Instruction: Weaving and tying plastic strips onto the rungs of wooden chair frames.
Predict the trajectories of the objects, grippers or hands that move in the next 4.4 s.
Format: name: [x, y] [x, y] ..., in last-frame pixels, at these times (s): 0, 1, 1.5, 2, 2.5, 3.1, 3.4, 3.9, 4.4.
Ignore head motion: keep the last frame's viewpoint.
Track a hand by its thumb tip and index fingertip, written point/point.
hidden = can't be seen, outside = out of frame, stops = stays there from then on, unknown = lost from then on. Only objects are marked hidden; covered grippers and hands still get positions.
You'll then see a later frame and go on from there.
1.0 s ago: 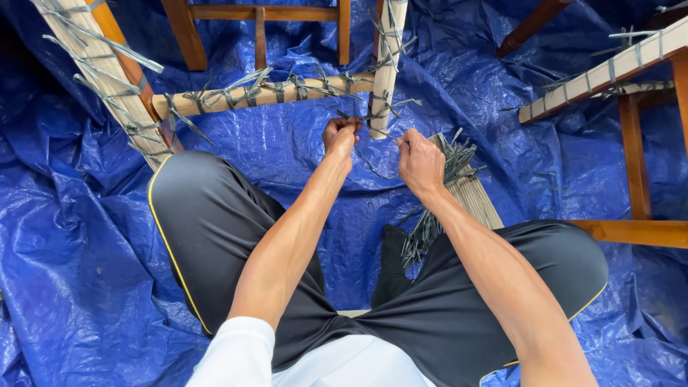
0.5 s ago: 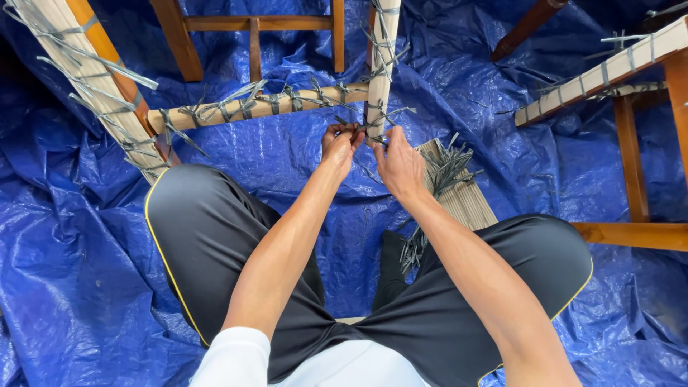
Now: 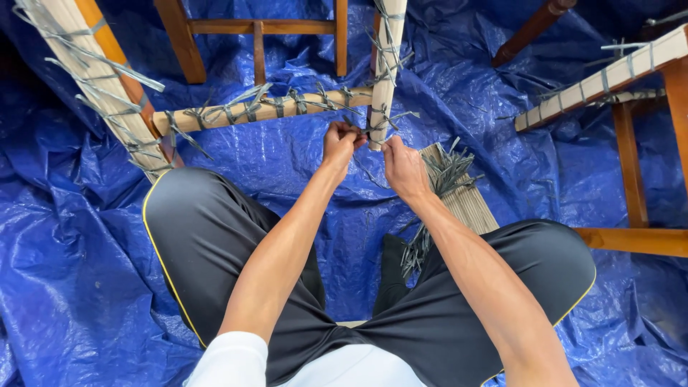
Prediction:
grey-green plastic strip: [374, 141] [374, 146] [371, 151] [376, 154] [377, 150] [379, 147] [375, 148] [375, 144] [361, 135]
left hand: [356, 125]/[349, 126] [371, 141]/[368, 143] [368, 141]/[368, 144] [370, 144]/[371, 149] [368, 143]/[366, 146] [369, 145]/[368, 142] [367, 139]/[362, 138] [361, 136]/[358, 135] [289, 107]/[280, 95]
right hand: [382, 143]/[388, 145] [379, 148]/[383, 147] [369, 154]/[369, 158] [373, 150]/[372, 157] [373, 149]/[367, 151] [379, 143]/[370, 153] [382, 142]/[376, 146] [394, 142]/[389, 150] [411, 67]/[433, 58]

